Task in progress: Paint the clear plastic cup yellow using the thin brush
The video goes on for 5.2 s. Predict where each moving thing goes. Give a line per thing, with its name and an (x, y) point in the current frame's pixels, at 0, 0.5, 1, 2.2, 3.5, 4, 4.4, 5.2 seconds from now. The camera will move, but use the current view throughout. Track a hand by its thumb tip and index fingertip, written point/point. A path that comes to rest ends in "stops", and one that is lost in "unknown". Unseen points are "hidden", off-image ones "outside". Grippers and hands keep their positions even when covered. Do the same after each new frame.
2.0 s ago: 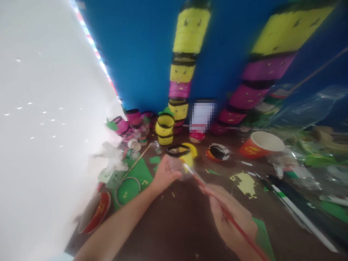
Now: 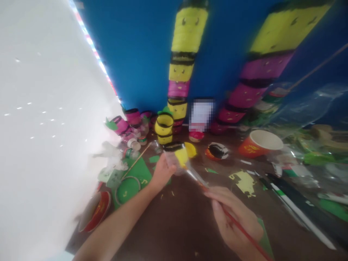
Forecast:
thin red paintbrush: (224, 210) (220, 209) (220, 211) (218, 209) (215, 209) (217, 210) (217, 209) (219, 214)
left hand: (176, 165)/(175, 153) (179, 171)/(176, 157) (176, 163)/(173, 155) (178, 167)/(181, 157) (171, 161)/(172, 152) (179, 169)/(178, 156) (179, 169)/(179, 156) (177, 167)/(177, 157)
right hand: (216, 199)/(206, 197) (208, 197)/(200, 191) (208, 198)/(198, 195) (209, 199)/(200, 192) (206, 198)/(198, 193) (210, 200)/(201, 191) (207, 199)/(199, 191) (212, 203)/(203, 198)

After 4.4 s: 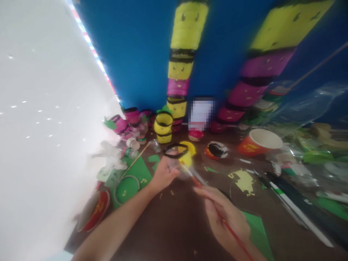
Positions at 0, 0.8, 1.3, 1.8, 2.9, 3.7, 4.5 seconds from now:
thin red paintbrush: (216, 209) (219, 213) (223, 217) (216, 212) (216, 215) (218, 212) (218, 212)
left hand: (179, 168)/(178, 155) (176, 166)/(176, 156) (175, 163)/(177, 157) (174, 162)/(176, 154) (173, 162)/(176, 155) (177, 165)/(180, 158) (178, 166)/(180, 159)
right hand: (206, 198)/(198, 190) (212, 202)/(202, 197) (215, 203)/(204, 201) (210, 201)/(200, 194) (212, 205)/(201, 200) (212, 202)/(203, 195) (212, 204)/(203, 197)

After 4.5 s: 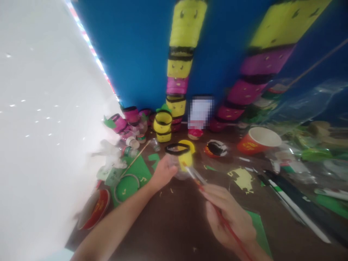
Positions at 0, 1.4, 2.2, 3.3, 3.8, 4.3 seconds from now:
thin red paintbrush: (217, 209) (219, 209) (222, 216) (218, 212) (221, 218) (219, 212)
left hand: (178, 165)/(179, 158) (174, 160)/(178, 153) (173, 161)/(177, 154) (173, 161)/(177, 153) (171, 159)/(175, 152) (169, 158)/(173, 151)
right hand: (211, 201)/(202, 195) (210, 197)/(202, 190) (214, 204)/(204, 199) (211, 200)/(201, 193) (212, 205)/(203, 202) (212, 202)/(203, 195)

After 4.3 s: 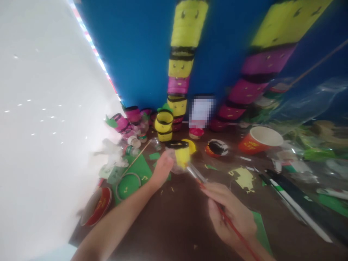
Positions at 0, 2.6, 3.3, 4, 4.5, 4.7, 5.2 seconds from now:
right hand: (212, 200)/(203, 193) (211, 199)/(201, 196) (212, 201)/(202, 202) (210, 195)/(200, 189) (209, 192)/(198, 186) (213, 198)/(200, 195) (208, 197)/(196, 190)

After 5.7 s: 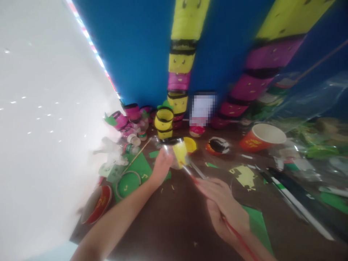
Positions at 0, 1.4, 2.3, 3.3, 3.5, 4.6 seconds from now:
thin red paintbrush: (216, 208) (217, 210) (220, 209) (222, 207) (223, 214) (226, 208)
right hand: (208, 198)/(196, 186) (209, 200)/(197, 190) (215, 199)/(203, 189) (214, 197)/(202, 183) (215, 199)/(201, 190) (223, 205)/(209, 186)

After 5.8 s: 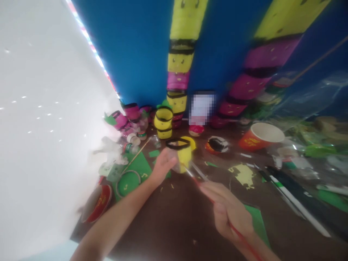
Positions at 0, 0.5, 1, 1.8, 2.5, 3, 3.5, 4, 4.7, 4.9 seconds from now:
clear plastic cup with black rim, partly yellow: (179, 156) (181, 157) (178, 154) (171, 150) (171, 149) (171, 149) (175, 151) (176, 153) stops
thin red paintbrush: (220, 210) (222, 206) (221, 214) (250, 201) (225, 163) (262, 162) (251, 190) (226, 204) (228, 204) (224, 204)
left hand: (175, 157)/(176, 147) (177, 161)/(177, 149) (171, 154)/(173, 147) (161, 147)/(171, 143) (161, 145)/(173, 143) (161, 145)/(173, 142) (166, 148)/(174, 147) (167, 149)/(174, 149) (169, 150)/(175, 148) (170, 151)/(175, 147)
right hand: (216, 201)/(201, 189) (217, 204)/(208, 182) (220, 212)/(204, 193) (221, 177)/(215, 174) (198, 149)/(195, 154) (209, 146)/(207, 150) (227, 171)/(222, 167) (213, 188)/(204, 183) (216, 189)/(208, 186) (211, 187)/(202, 184)

